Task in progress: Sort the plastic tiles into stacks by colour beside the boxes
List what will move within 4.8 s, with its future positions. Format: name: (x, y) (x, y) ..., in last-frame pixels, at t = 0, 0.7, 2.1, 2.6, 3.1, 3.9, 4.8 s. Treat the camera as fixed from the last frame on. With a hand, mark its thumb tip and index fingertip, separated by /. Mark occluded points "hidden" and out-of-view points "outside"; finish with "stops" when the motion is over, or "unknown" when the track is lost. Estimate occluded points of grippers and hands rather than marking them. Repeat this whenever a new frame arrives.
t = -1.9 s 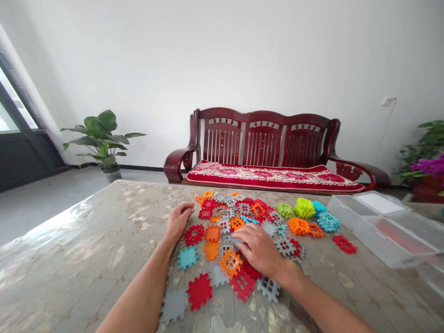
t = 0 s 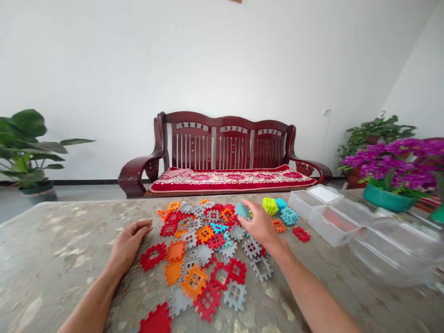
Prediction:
light blue solid square tile: (242, 211) (288, 213) (289, 214) (289, 214) (289, 214) hidden hidden
light blue lattice tile: (228, 239) (228, 239) (228, 239) (238, 241) (237, 238) (289, 213) (289, 213)
right hand: (242, 216)/(241, 201) (287, 214)/(294, 205) (251, 226)/(249, 231) (245, 231)/(241, 232) (247, 238)/(240, 232) unknown

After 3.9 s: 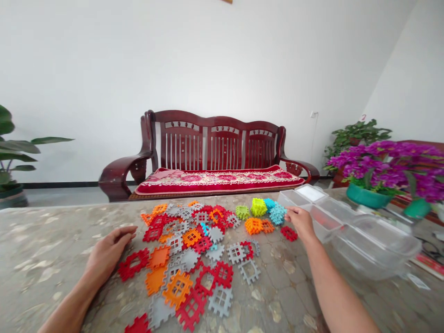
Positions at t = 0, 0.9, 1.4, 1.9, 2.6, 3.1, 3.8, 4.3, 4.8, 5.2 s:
light blue lattice tile: (214, 246) (214, 246) (212, 251) (220, 250) (275, 213) stops
small bright blue tile: (205, 228) (205, 228) (205, 228) (205, 228) (205, 228) (205, 228) (205, 227) (205, 223) (215, 232) (216, 229)

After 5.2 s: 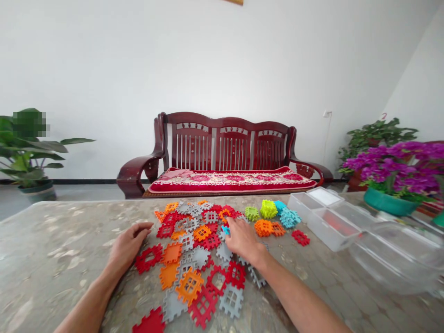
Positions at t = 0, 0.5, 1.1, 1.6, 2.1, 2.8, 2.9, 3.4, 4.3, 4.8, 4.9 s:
small bright blue tile: (226, 229) (260, 197) (279, 205) stops
right hand: (230, 235)/(226, 222) (264, 204)/(259, 192) (284, 203)/(279, 194) (289, 204)/(284, 198) (238, 252)/(232, 237) (210, 210)/(210, 203) (208, 212)/(207, 205) (214, 238)/(207, 240) (224, 234)/(220, 229) stops

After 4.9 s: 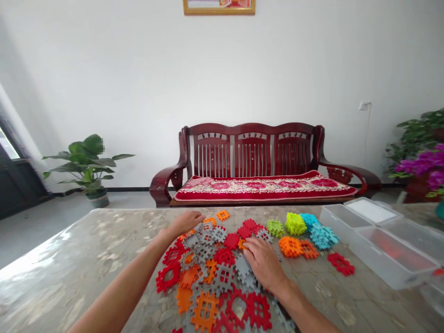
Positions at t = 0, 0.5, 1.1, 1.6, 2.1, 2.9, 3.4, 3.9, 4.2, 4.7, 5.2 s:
pile of red, grey and orange tiles: (217, 265) (220, 266) (220, 268) (222, 270) (212, 277) (220, 277) (222, 267) (218, 258) (219, 259) (218, 258) (217, 255)
left hand: (204, 216)/(201, 225) (229, 221)/(229, 220) (256, 231)/(261, 229) (228, 225)/(233, 220) (168, 240)/(172, 232) (169, 235)/(173, 230) (173, 239)/(177, 232) (176, 240)/(180, 234) (180, 240)/(182, 233) (231, 318)/(237, 258) (229, 291)/(237, 271)
right hand: (246, 249)/(241, 246) (247, 248)/(241, 248) (248, 246)/(246, 241) (250, 239)/(246, 233) (233, 290)/(232, 249) outside/(171, 324) outside/(221, 295) (241, 283)/(236, 258) (251, 260)/(249, 243) (254, 297)/(248, 253) (262, 268)/(248, 254)

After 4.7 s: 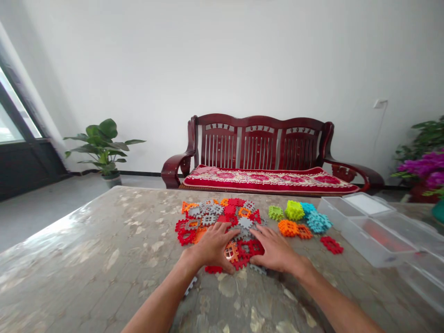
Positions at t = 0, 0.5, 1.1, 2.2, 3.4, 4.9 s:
left hand: (234, 274)/(241, 232) (233, 256)/(240, 242) (227, 222)/(232, 206) (239, 258)/(237, 241) (222, 245)/(225, 229) (215, 258)/(223, 257)
right hand: (253, 263)/(250, 230) (262, 241)/(250, 231) (244, 219)/(241, 206) (247, 264)/(247, 239) (258, 242)/(253, 227) (270, 268)/(259, 266)

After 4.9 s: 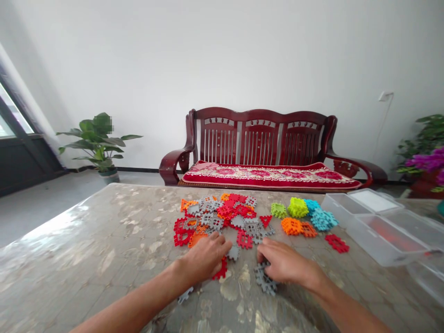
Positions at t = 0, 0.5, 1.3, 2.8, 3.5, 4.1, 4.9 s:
pile of red, grey and orange tiles: (221, 227) (222, 228) (221, 225) (218, 223) (219, 223) (221, 225) (225, 236)
left hand: (216, 258)/(225, 257) (221, 219)/(218, 220) (217, 281)/(226, 262) unknown
right hand: (274, 268)/(262, 266) (271, 262)/(262, 258) (264, 245)/(256, 227) (229, 247)/(228, 246) (250, 215)/(247, 208) (247, 212)/(244, 207) (235, 210)/(235, 204)

